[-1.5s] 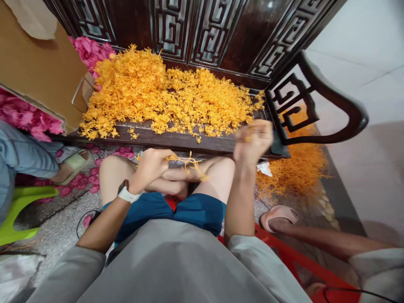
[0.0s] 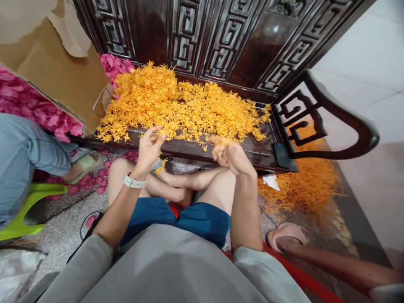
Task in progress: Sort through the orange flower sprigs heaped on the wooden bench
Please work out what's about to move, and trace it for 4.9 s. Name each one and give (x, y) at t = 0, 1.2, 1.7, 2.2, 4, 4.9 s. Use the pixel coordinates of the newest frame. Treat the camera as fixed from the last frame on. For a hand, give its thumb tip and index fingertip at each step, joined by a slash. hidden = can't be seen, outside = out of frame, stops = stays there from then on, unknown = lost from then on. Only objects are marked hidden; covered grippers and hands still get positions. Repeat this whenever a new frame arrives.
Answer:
orange flower sprig: hidden (181, 152) (165, 146) (183, 159) (228, 146) (119, 74)
right hand: (217, 151)/(212, 156) (186, 155)/(194, 144) (224, 149)/(208, 139) (185, 149)/(183, 154) (232, 150)/(221, 159) (243, 134)/(220, 128)

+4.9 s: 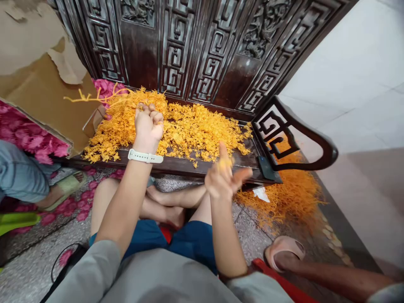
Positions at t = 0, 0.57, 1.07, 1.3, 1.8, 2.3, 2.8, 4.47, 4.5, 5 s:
orange flower sprig: (110, 98) (175, 146) (190, 139) (206, 164) (196, 158) (217, 183) outside hidden hidden hidden
left hand: (149, 103)/(144, 99) (165, 121)/(162, 124) (194, 119)/(196, 120) (202, 138)/(202, 136) (200, 140)/(201, 140) (207, 189)/(212, 188) (177, 162)/(176, 157) (188, 164)/(187, 148) (188, 164)/(186, 148) (188, 163)/(185, 151)
right hand: (226, 152)/(206, 146) (184, 155)/(180, 164) unknown

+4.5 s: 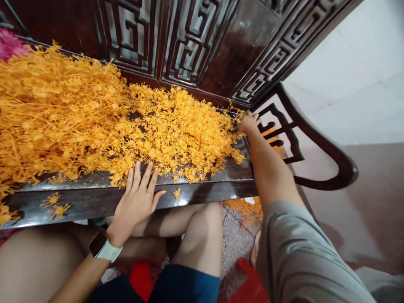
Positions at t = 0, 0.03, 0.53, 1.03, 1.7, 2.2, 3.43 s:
right hand: (240, 123)/(244, 117) (242, 121)/(247, 114) (255, 126)/(252, 124) (258, 137)/(260, 133) (248, 224)/(232, 216) (323, 188)/(312, 174) (167, 159)/(169, 149)

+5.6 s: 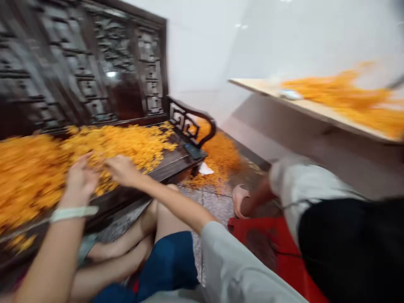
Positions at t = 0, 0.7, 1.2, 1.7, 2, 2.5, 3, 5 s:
small orange flower sprig pieces: (96, 164) (83, 161) (75, 166) (77, 170) (77, 167) (77, 161) (88, 165) hidden
left hand: (89, 156)/(93, 154) (83, 158)/(83, 156) (76, 162)/(72, 164) (69, 161)/(72, 167) (77, 160)/(84, 160) (76, 156)/(82, 153) (99, 159)/(84, 163) unknown

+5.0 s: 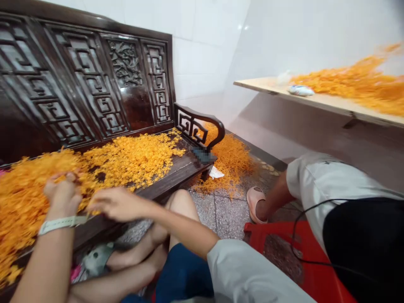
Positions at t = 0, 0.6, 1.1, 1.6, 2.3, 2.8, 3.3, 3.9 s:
small orange flower sprig pieces: hidden (101, 169) (101, 177) (89, 156) (88, 165) (92, 167) (84, 174) (88, 174)

